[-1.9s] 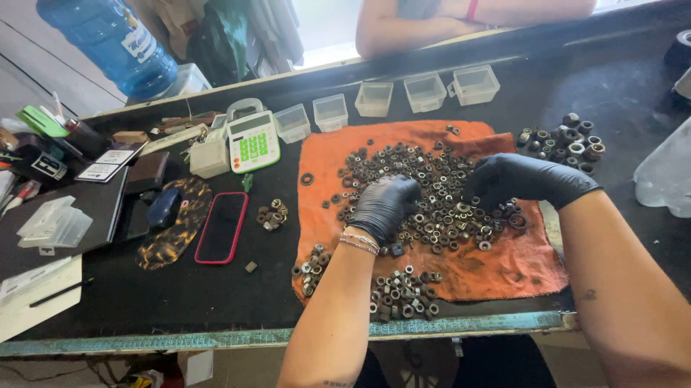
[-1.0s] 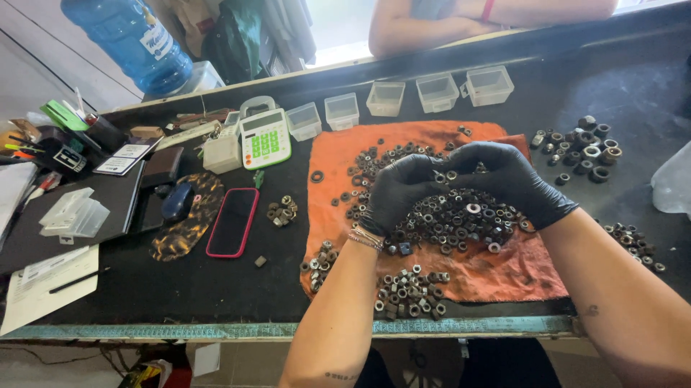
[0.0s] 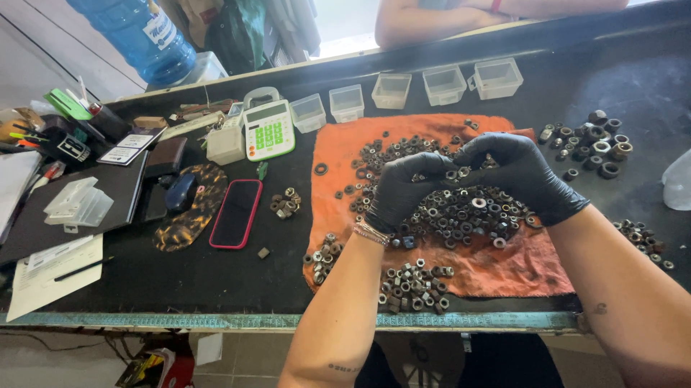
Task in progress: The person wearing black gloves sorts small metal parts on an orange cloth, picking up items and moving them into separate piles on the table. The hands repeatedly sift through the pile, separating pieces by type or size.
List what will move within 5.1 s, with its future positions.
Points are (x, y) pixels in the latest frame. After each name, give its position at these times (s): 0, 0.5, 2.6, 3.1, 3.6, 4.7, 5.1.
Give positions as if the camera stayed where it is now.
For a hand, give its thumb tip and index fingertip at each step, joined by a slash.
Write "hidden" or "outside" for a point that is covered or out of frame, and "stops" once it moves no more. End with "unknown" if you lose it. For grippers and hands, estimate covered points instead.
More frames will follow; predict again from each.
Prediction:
small steel nut: (464, 170) (456, 181) hidden (314, 257) (313, 257) hidden hidden
silver hex nut: (451, 175) (406, 144) hidden hidden hidden (449, 222) (437, 250)
left hand: (458, 181)/(453, 160) (414, 148)/(408, 133) (458, 195)/(450, 183) unknown
right hand: (459, 178)/(460, 153) (457, 194)/(456, 176) (354, 256)/(347, 254) (326, 255)/(315, 259) (322, 251)/(318, 248) (488, 148)/(483, 150) (507, 125)/(496, 134)

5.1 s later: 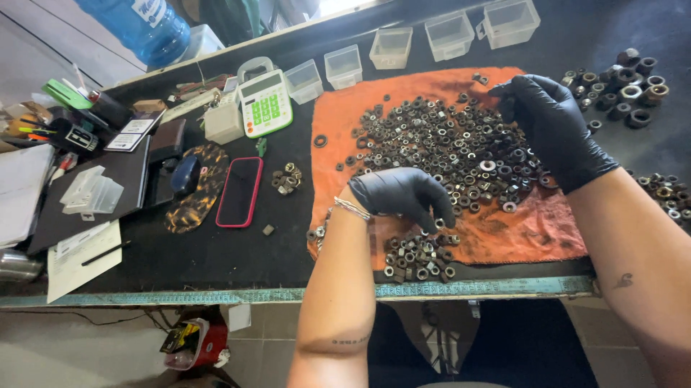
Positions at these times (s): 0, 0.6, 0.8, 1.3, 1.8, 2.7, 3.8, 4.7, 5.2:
pile of metal nuts and washers: (448, 149) (448, 149) (448, 149) (448, 149) (435, 154) (429, 158) (430, 152) (441, 147) (441, 152)
silver hex nut: (439, 223) (430, 233) (431, 235) stops
left hand: (435, 231)/(452, 223) (422, 231)/(437, 226) (420, 224)/(437, 226) (432, 223)/(445, 210) (417, 177)/(426, 142) (386, 159)/(401, 152) (380, 157)/(385, 132) (450, 182)/(430, 133) (462, 167)/(448, 122)
right hand: (516, 80)/(503, 92) (505, 94)/(494, 100) (504, 91)/(495, 101) (463, 152)/(458, 136) (453, 198)/(438, 145) (446, 173)/(438, 161) (445, 184)/(432, 169) (449, 214)/(435, 156) (446, 186)/(436, 139)

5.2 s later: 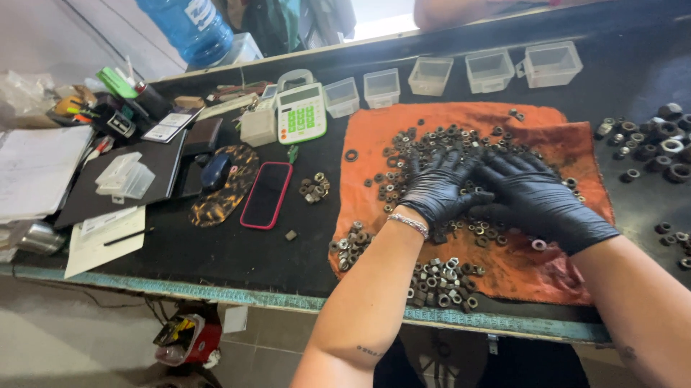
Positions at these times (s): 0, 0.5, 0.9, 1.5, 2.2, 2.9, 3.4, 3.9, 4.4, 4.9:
pile of metal nuts and washers: (470, 178) (451, 179) (454, 184) (457, 182) (471, 185) stops
brass hex nut: hidden hidden hidden hidden hidden (470, 198) (464, 277) (484, 284) stops
small dark nut: hidden hidden hidden hidden hidden hidden hidden (464, 182) (464, 188) (476, 200)
left hand: (491, 195)/(480, 150) (412, 152)/(382, 126) (384, 132)/(390, 132) (398, 147)/(395, 142) (484, 188)/(487, 164) (463, 197)/(476, 167) (453, 188)/(462, 164) (461, 196)/(468, 147) (465, 193)/(474, 150) (449, 229)/(464, 200)
right hand: (473, 212)/(467, 165) (480, 197)/(474, 159) (493, 169)/(497, 155) (495, 172)/(496, 163) (469, 191)/(473, 157) (474, 208)/(468, 196) (471, 284)/(453, 275) (476, 208)/(471, 185) (469, 204)/(473, 193) (485, 218)/(490, 207)

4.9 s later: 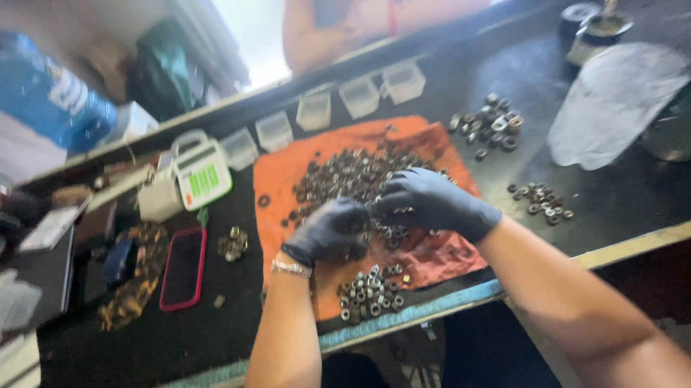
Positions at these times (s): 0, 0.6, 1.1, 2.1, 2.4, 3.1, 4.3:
left hand: (366, 240)/(370, 210) (355, 227)/(366, 223) (358, 214)/(361, 207) (330, 214)/(336, 191) (346, 217)/(354, 203) (346, 207)/(350, 202) (353, 209)/(351, 204)
right hand: (385, 222)/(386, 212) (517, 223)/(522, 184) (518, 192)/(513, 175) (383, 213)/(360, 179) (381, 203)/(364, 181) (371, 210)/(358, 209) (373, 206)/(369, 200)

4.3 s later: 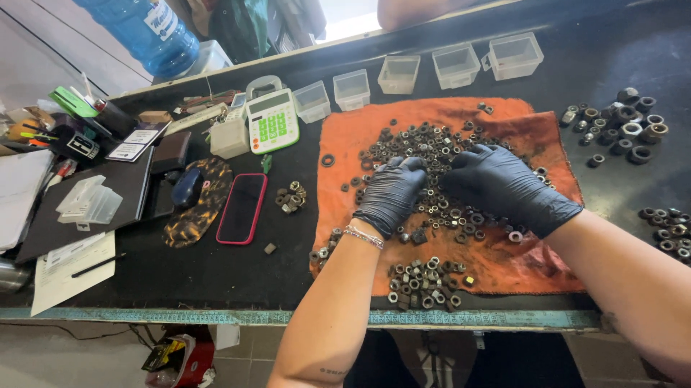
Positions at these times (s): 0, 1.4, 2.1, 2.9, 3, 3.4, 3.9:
small steel nut: hidden (444, 182) (482, 128) (645, 241) (653, 244) hidden hidden
right hand: (448, 192)/(446, 185) (447, 182)/(451, 174) (494, 137)/(494, 128) (642, 255)/(648, 245) (663, 254)/(671, 233) (675, 256)/outside (659, 255)/outside

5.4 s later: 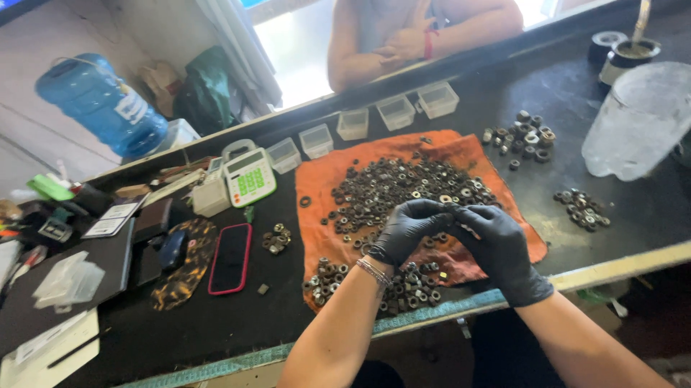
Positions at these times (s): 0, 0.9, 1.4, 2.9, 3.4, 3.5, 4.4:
small dark nut: (451, 216) (576, 211) hidden hidden hidden hidden hidden
small steel nut: hidden hidden (422, 225) (440, 246) (455, 237) (470, 221) hidden
left hand: (454, 219)/(450, 208) (417, 243)/(428, 228) (422, 234)/(425, 227) (441, 254)/(447, 249) (444, 250)/(457, 232) (449, 246)/(465, 220) (393, 243)/(379, 183)
right hand: (452, 228)/(454, 215) (567, 214)/(574, 206) (582, 205)/(592, 190) (447, 266)/(448, 248) (456, 241)/(454, 234) (481, 233)/(474, 225) (443, 228)/(420, 196)

